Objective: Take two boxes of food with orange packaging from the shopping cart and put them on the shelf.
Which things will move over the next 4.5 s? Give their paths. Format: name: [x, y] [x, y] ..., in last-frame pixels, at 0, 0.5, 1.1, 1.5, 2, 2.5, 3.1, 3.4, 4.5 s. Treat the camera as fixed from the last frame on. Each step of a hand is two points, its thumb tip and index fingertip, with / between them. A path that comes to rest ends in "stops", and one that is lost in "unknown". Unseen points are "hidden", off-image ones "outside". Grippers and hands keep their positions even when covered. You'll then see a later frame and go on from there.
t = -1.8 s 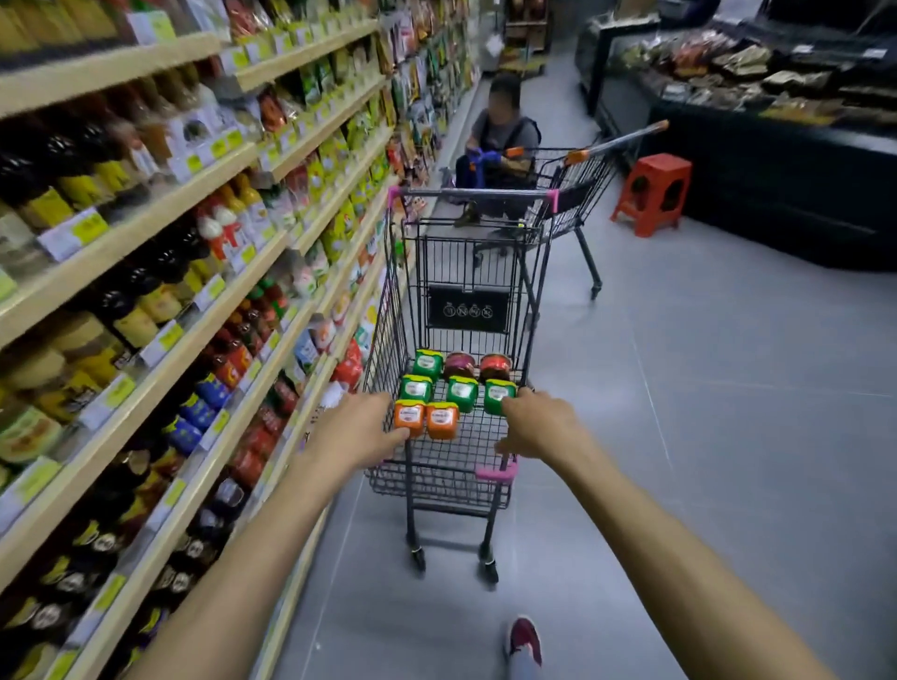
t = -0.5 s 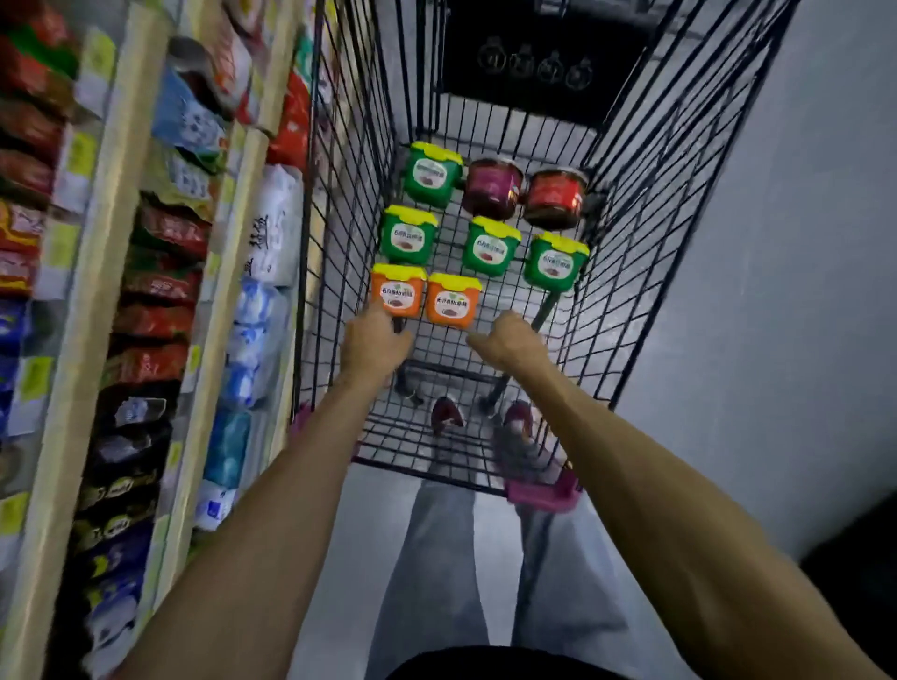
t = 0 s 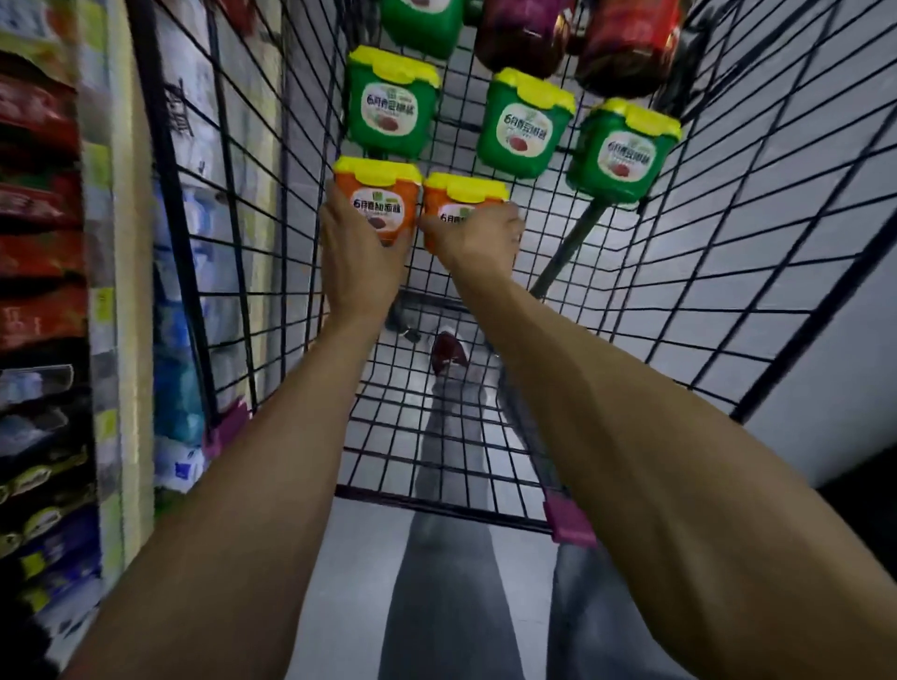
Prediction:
orange tub with yellow lid: [377, 200] [373, 193] [358, 132] hidden hidden hidden hidden outside outside
orange tub with yellow lid: [462, 205] [477, 213] [607, 130] hidden hidden hidden hidden hidden hidden
left hand: [411, 222]/[329, 182] [416, 215]/[337, 175] [448, 158]/[287, 114] unknown
right hand: [421, 211]/[507, 212] [439, 227]/[509, 216] [539, 177]/[666, 115] unknown

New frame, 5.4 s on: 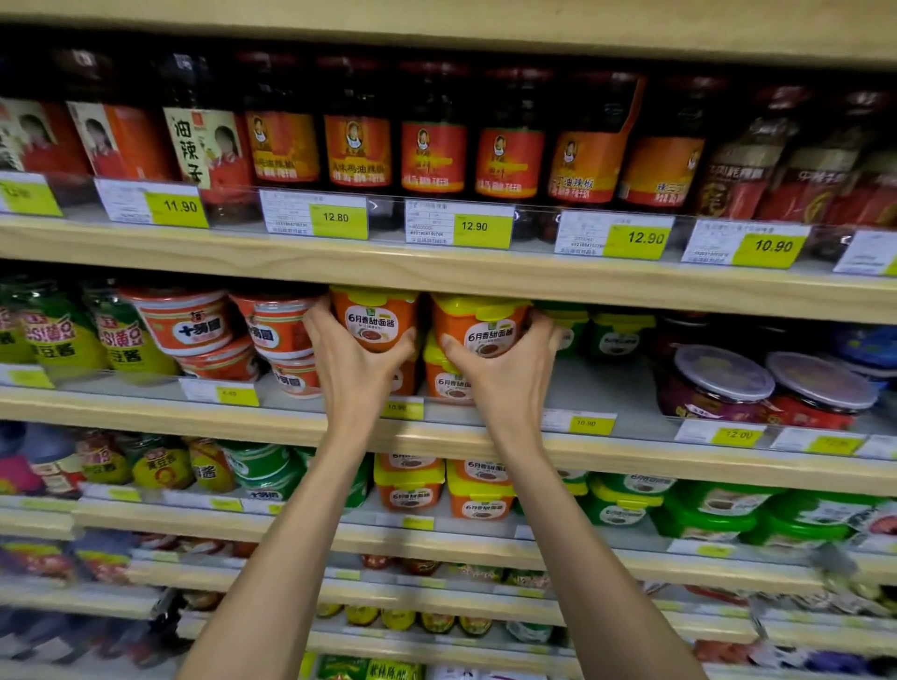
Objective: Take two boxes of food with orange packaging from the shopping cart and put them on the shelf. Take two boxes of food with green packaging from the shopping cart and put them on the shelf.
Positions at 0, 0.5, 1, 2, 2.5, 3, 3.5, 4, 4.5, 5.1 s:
orange tub with yellow lid: [373, 317] [377, 317] [374, 315] [392, 318] stops
left hand: [413, 329]/[336, 297] [416, 326]/[336, 299] [411, 330]/[334, 301] [429, 469]/[409, 402] [794, 611]/[751, 514] outside outside outside outside outside
right hand: [443, 336]/[519, 310] [432, 326]/[510, 309] [438, 332]/[507, 310] [537, 452]/[553, 406] outside outside unknown

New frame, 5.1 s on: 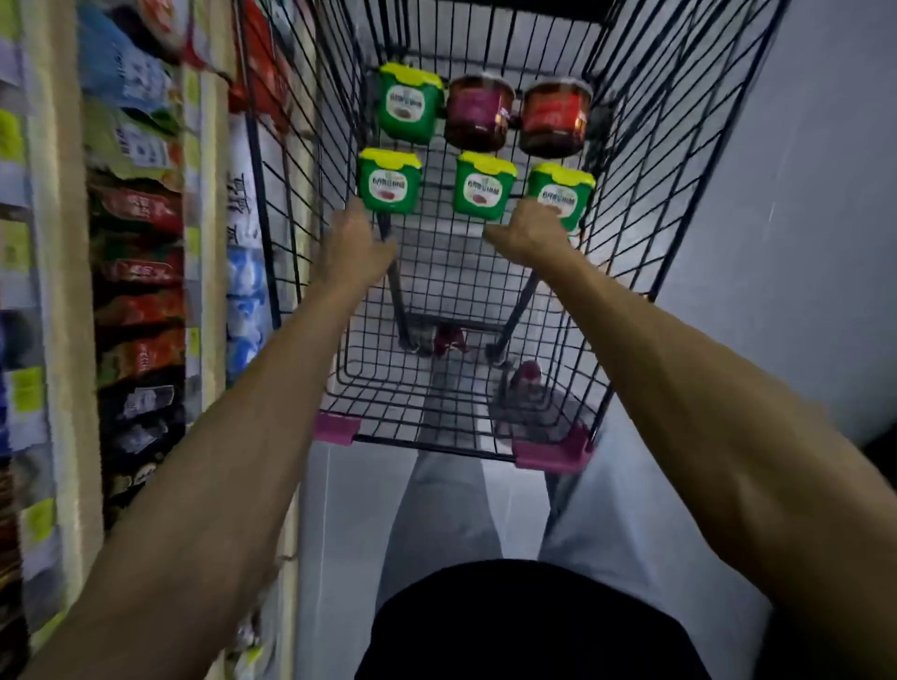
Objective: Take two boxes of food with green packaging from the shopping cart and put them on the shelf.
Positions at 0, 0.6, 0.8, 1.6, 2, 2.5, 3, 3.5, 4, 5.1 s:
green tub with yellow lid: [388, 181] [387, 170] [386, 171] [319, 293] outside outside outside outside outside outside
green tub with yellow lid: [484, 186] [478, 172] [477, 177] [476, 189] [272, 439] outside outside outside outside outside
left hand: [392, 238]/[363, 217] [418, 186]/[357, 160] [418, 189]/[359, 160] [385, 306]/[260, 310] [226, 679]/outside outside outside outside outside outside
right hand: [482, 233]/[510, 223] [450, 181]/[500, 174] [445, 193]/[503, 177] [459, 245]/[514, 121] [307, 510]/[267, 304] outside outside outside outside outside

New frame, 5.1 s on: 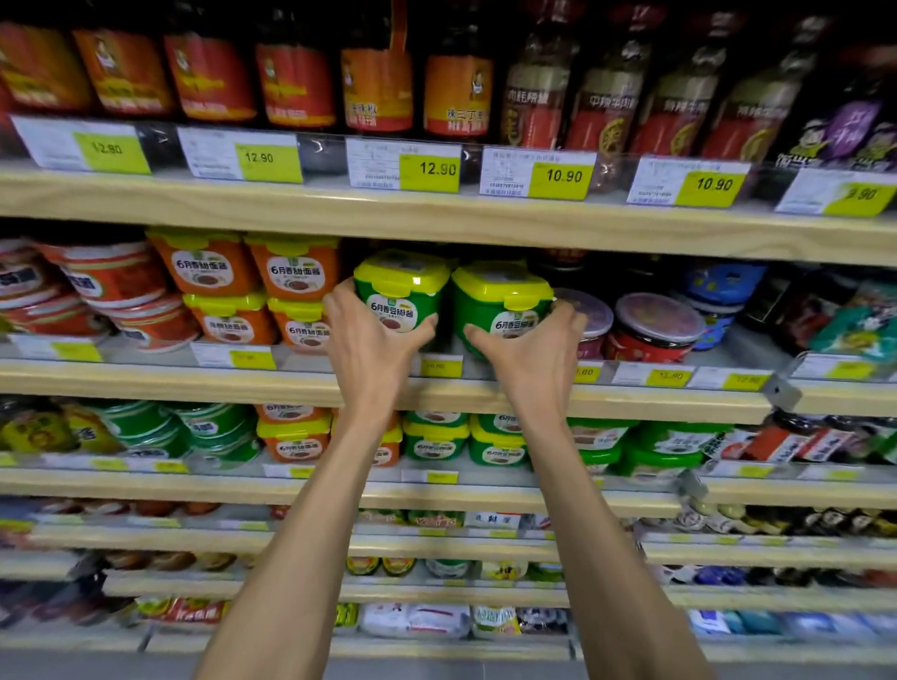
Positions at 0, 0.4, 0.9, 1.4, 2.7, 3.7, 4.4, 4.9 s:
green tub with yellow lid: [502, 306] [481, 307] [483, 314] [481, 314] [480, 334] hidden hidden hidden
left hand: [434, 313]/[360, 286] [427, 320]/[354, 298] [436, 322]/[363, 312] [409, 338]/[341, 319] [547, 521]/[549, 456] outside outside outside
right hand: [466, 324]/[545, 308] [446, 327]/[522, 307] [447, 334]/[524, 321] [460, 341]/[513, 341] [682, 584]/[719, 532] outside outside outside

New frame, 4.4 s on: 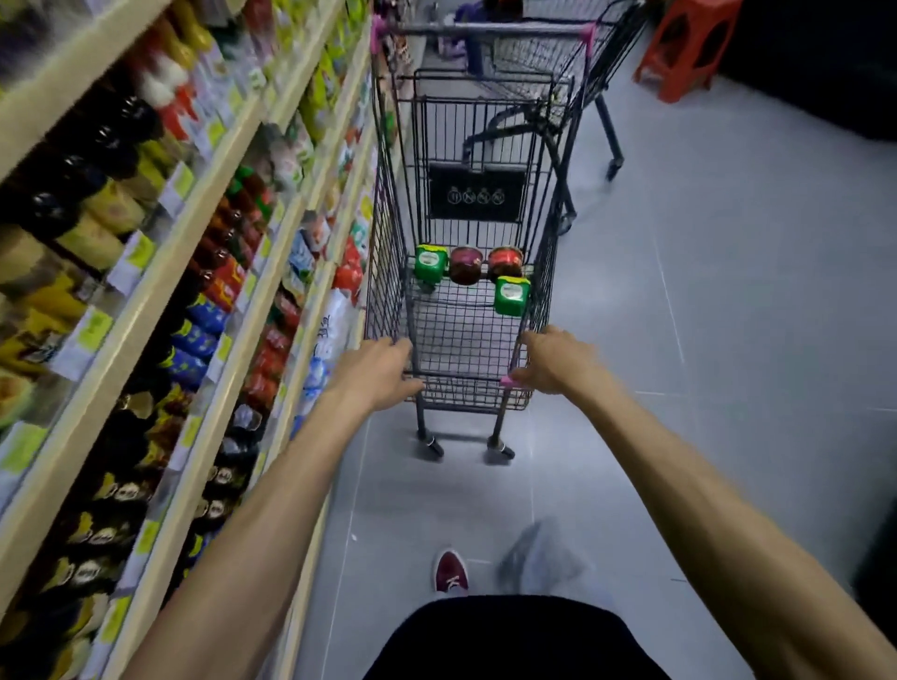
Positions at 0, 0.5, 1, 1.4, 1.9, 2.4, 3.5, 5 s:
green tub with yellow lid: [430, 262] [430, 262] [430, 262] [430, 262] [428, 262] [429, 285] [352, 235] hidden
green tub with yellow lid: [512, 294] [512, 294] [512, 294] [512, 294] [512, 296] [505, 294] [415, 161] hidden
left hand: [420, 382]/[401, 354] [451, 289]/[437, 272] [448, 281]/[434, 276] [432, 277]/[418, 270] [445, 268]/[410, 255] [447, 289]/[414, 285] [390, 241]/[313, 254] unknown
right hand: [506, 375]/[526, 345] [509, 283]/[520, 275] [500, 284]/[516, 275] [501, 291]/[525, 291] [492, 301]/[526, 297] [489, 300]/[522, 296] [432, 197]/[424, 149] unknown

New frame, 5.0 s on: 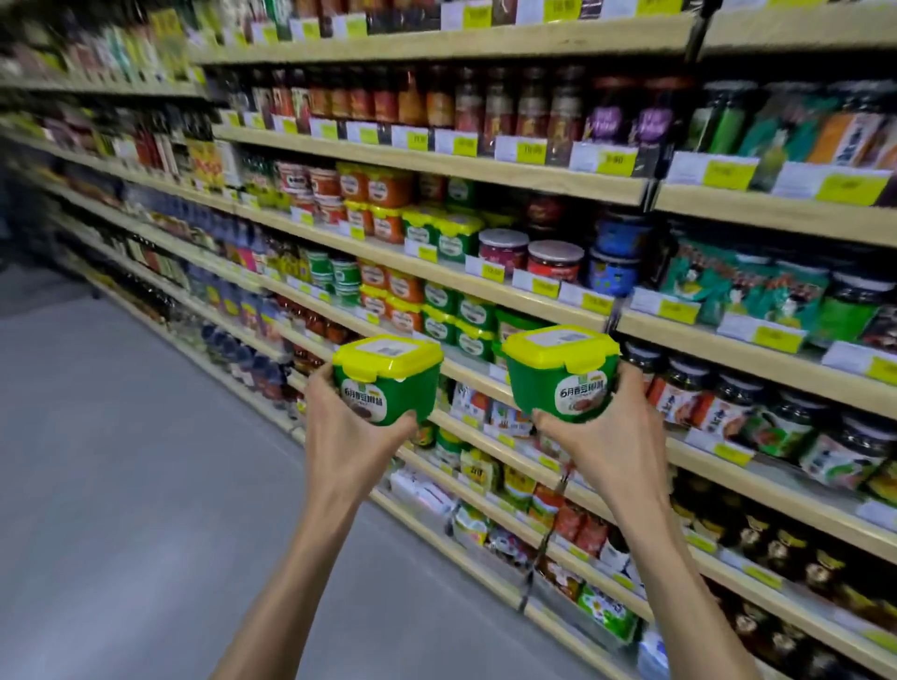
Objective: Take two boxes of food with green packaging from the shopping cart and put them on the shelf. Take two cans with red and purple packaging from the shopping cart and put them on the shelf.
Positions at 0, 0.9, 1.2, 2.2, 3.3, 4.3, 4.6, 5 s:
green tub with yellow lid: [387, 380] [376, 209] [387, 196] [410, 192] [409, 192] hidden hidden hidden
green tub with yellow lid: [562, 373] [449, 220] [440, 206] [452, 200] [449, 200] hidden hidden hidden
left hand: [416, 415]/[347, 360] [395, 227]/[360, 207] [404, 216]/[375, 193] [433, 202]/[402, 189] [399, 257]/[405, 229] outside/[818, 662] outside outside
right hand: [532, 412]/[594, 364] [429, 241]/[474, 228] [422, 223]/[468, 214] [434, 208]/[474, 208] [460, 274]/[486, 248] outside outside unknown

